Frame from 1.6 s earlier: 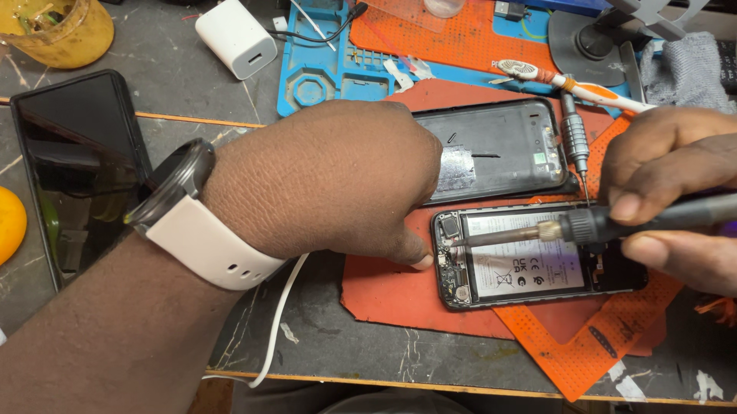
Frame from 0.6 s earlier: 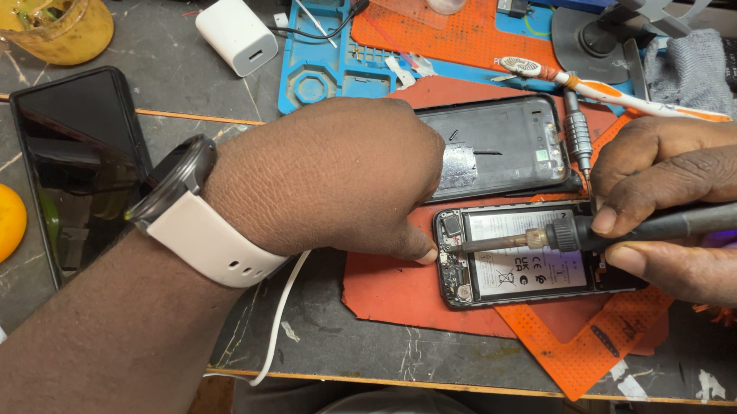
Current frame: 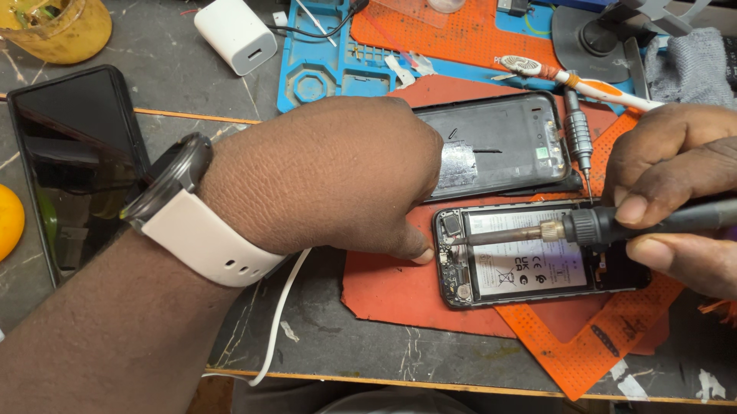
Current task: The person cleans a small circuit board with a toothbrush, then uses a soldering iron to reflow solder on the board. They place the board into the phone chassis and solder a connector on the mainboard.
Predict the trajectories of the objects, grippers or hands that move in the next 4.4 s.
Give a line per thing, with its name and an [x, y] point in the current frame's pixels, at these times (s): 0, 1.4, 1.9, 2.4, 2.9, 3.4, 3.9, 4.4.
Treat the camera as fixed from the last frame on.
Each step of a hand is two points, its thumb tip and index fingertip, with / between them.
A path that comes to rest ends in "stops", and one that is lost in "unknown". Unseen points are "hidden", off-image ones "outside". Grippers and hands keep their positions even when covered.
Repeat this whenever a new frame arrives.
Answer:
dark gray soldering iron: [606, 224] [584, 236] [582, 237] [578, 237] [604, 221] [588, 214] [577, 219] [578, 219]
left hand: [411, 258]/[379, 210] [417, 254]/[381, 211] [413, 255]/[376, 213] [403, 247]/[372, 212] [381, 207]/[357, 192] [378, 212]/[357, 198] stops
right hand: [635, 241]/[628, 215] [621, 262]/[606, 239] [617, 260]/[601, 235] [618, 259]/[601, 238] [634, 226]/[627, 194] [644, 206]/[608, 193] [617, 218]/[589, 198] [617, 215]/[589, 196]

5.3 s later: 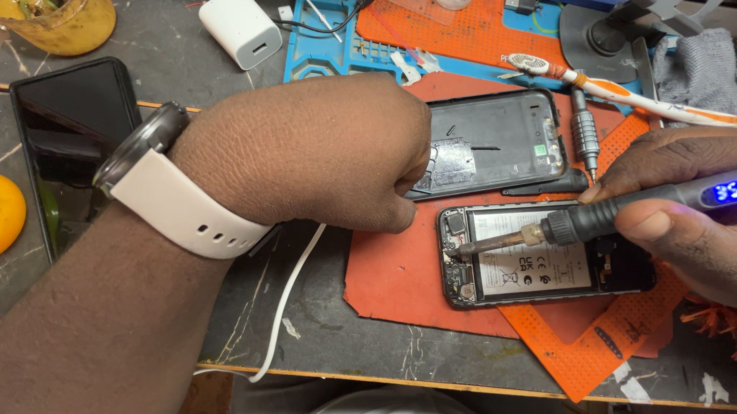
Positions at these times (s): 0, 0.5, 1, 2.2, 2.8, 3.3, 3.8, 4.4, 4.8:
dark gray soldering iron: [583, 222] [597, 220] [582, 220] [581, 223] [652, 193] [644, 203] [614, 210] [609, 240] [597, 250]
left hand: [386, 215]/[369, 196] [383, 193]/[357, 185] [382, 204]/[363, 190] [383, 200]/[362, 190] [416, 252]/[374, 205] [395, 235]/[373, 212] [395, 235]/[370, 213] [398, 234]/[375, 215] [399, 233]/[378, 215]
right hand: [622, 218]/[598, 201] [639, 213]/[604, 194] [621, 217]/[597, 198] [624, 219]/[594, 200] [700, 168]/[673, 169] [698, 178]/[661, 173] [661, 200]/[641, 177] [635, 243]/[647, 203] [626, 257]/[635, 220]

